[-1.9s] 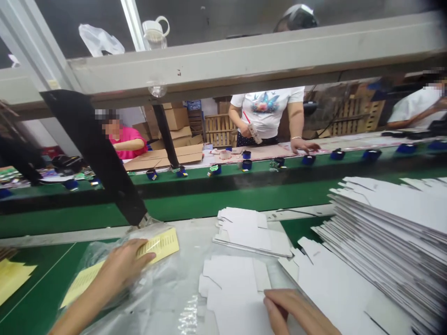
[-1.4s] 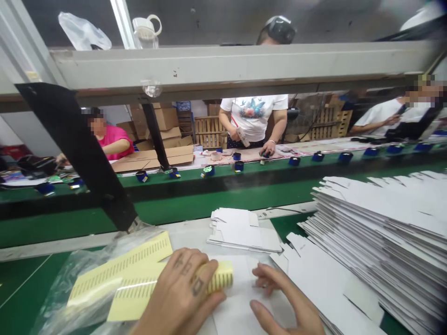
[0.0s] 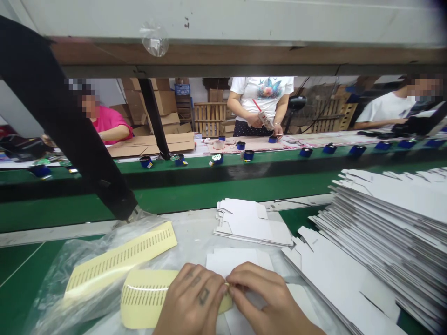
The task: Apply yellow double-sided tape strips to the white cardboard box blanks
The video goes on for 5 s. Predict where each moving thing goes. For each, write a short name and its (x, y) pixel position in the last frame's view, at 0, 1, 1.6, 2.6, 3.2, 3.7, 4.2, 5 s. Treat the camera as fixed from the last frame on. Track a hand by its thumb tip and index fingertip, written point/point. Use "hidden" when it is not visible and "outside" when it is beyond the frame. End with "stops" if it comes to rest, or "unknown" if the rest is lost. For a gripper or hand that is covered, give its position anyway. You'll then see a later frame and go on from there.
yellow sticker strip sheet: (175, 296) (166, 311) (161, 313) (160, 314) (156, 298) (160, 299) (163, 299) (165, 305)
white cardboard box blank: (246, 288) (246, 288) (246, 288) (246, 288) (257, 300) (354, 283) (349, 293) (343, 284)
left hand: (217, 281)/(227, 289) (210, 286)/(218, 297) (211, 301)/(223, 303) (213, 302)/(222, 310) (196, 274)/(205, 271) unknown
right hand: (236, 284)/(224, 287) (237, 285)/(225, 299) (228, 254)/(230, 265) (223, 261)/(218, 253) (234, 266)/(237, 252) (335, 230)/(330, 228) (305, 270)/(305, 252) (226, 286)/(216, 286)

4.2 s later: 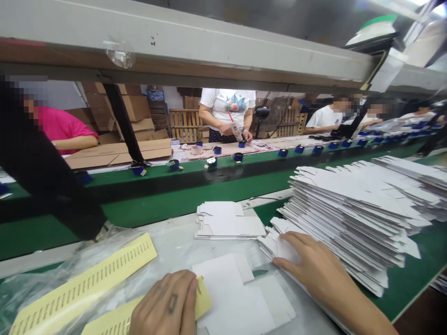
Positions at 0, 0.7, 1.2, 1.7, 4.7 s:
yellow sticker strip sheet: (143, 316) (145, 322) (142, 327) outside (148, 304)
white cardboard box blank: (309, 268) (302, 260) (302, 260) (302, 260) hidden
white cardboard box blank: (236, 298) (236, 298) (236, 298) (236, 298) (314, 268)
left hand: (190, 287)/(198, 281) (195, 285)/(205, 287) (195, 291)/(201, 302) (200, 315)/(208, 324) (187, 278)/(188, 271)
right hand: (277, 256)/(276, 241) (208, 286)/(199, 289) (222, 259)/(220, 269) (206, 269)/(206, 278) (285, 246)/(283, 222)

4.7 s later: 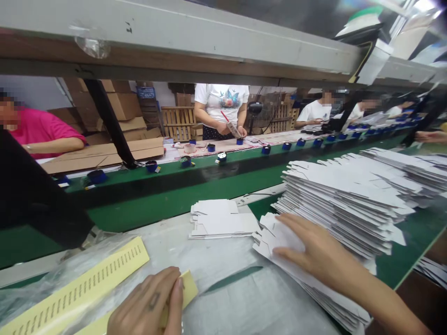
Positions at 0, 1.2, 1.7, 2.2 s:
yellow sticker strip sheet: (136, 315) (121, 329) (135, 334) outside
white cardboard box blank: (306, 262) (294, 253) stops
thin bunch of white box blanks: (219, 218) (214, 221) (215, 252) (217, 308)
right hand: (279, 241)/(276, 217) (221, 239)/(218, 219) unknown

